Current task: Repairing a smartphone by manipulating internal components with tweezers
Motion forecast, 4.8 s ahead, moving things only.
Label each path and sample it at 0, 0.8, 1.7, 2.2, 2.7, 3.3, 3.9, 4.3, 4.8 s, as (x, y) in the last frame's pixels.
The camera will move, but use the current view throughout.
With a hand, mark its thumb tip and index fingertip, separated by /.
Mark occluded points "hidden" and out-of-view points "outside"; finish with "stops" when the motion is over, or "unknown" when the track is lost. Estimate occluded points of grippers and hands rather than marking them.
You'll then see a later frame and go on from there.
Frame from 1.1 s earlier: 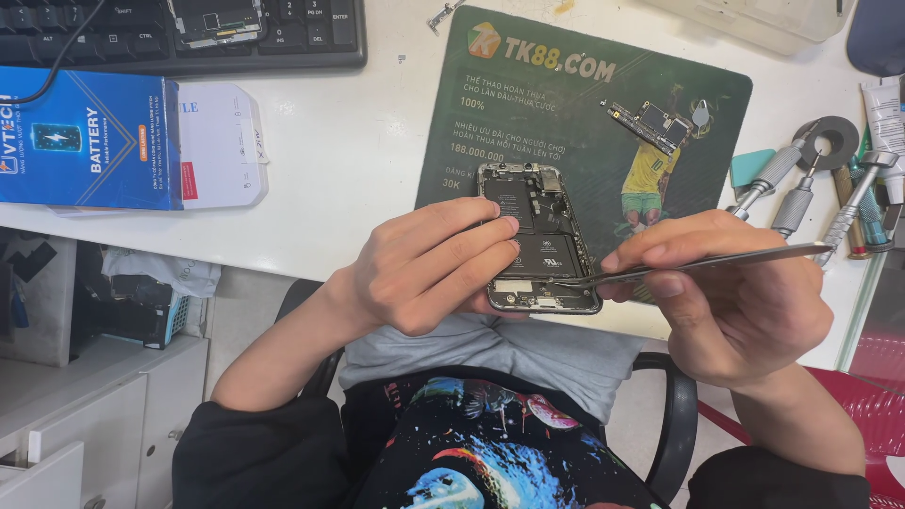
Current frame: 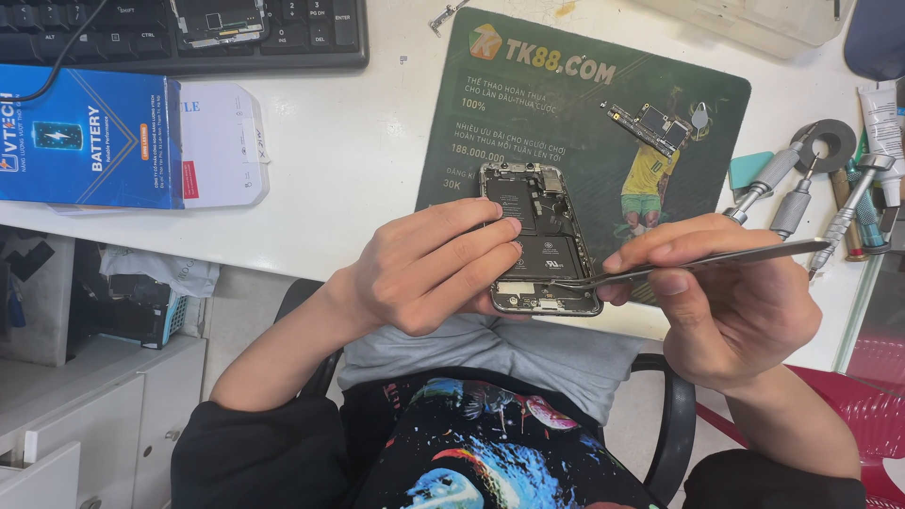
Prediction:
opened smartphone with exposed battery: (539, 239) (542, 238) (541, 239) (542, 237) (542, 237) (543, 236) (547, 219) (539, 185) (544, 191)
curved metal tweezers: (693, 264) (693, 263) (685, 261) (685, 261) (687, 276) (676, 252) (663, 223) (641, 205) (679, 265)
left hand: (496, 306)/(510, 244) (494, 305)/(511, 245) (496, 308)/(513, 245) (497, 305)/(514, 247) (499, 304)/(515, 244) (498, 302)/(514, 247) (505, 299)/(519, 235) (515, 261)/(512, 217) (516, 277)/(516, 220)
right hand: (673, 267)/(668, 251) (675, 266)/(671, 251) (667, 269)/(655, 255) (671, 270)/(663, 253) (667, 274)/(663, 258) (663, 264)/(659, 248) (651, 229)/(647, 224) (623, 214)/(616, 207) (611, 258)/(619, 255)

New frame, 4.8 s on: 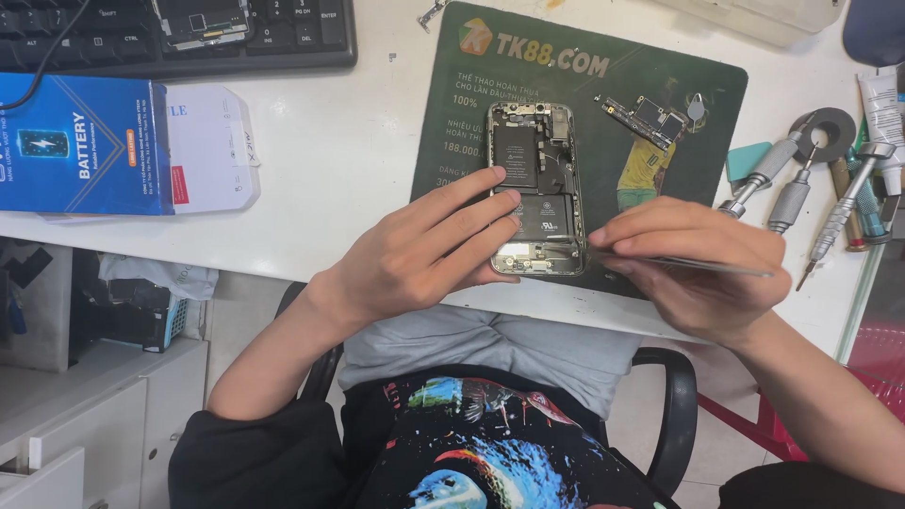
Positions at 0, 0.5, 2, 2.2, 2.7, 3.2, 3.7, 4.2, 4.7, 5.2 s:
curved metal tweezers: (676, 262) (669, 235) (660, 283) (663, 281) (665, 257) (650, 208) (645, 204) (621, 201) (623, 197) (668, 185)
left hand: (510, 278)/(509, 219) (514, 277)/(509, 221) (509, 268)/(507, 216) (510, 267)/(506, 215) (499, 275)/(507, 217) (505, 276)/(509, 221) (500, 279)/(510, 223) (536, 265)/(526, 223) (524, 212)/(511, 252) (542, 220)/(539, 235)
right hand: (607, 255)/(615, 252) (618, 237)/(631, 226) (639, 267)/(611, 266) (633, 258)/(614, 262) (633, 238)/(618, 257) (617, 219)/(620, 220) (617, 216)/(623, 216) (592, 215)/(591, 211) (595, 209)/(594, 203) (642, 194)/(643, 184)

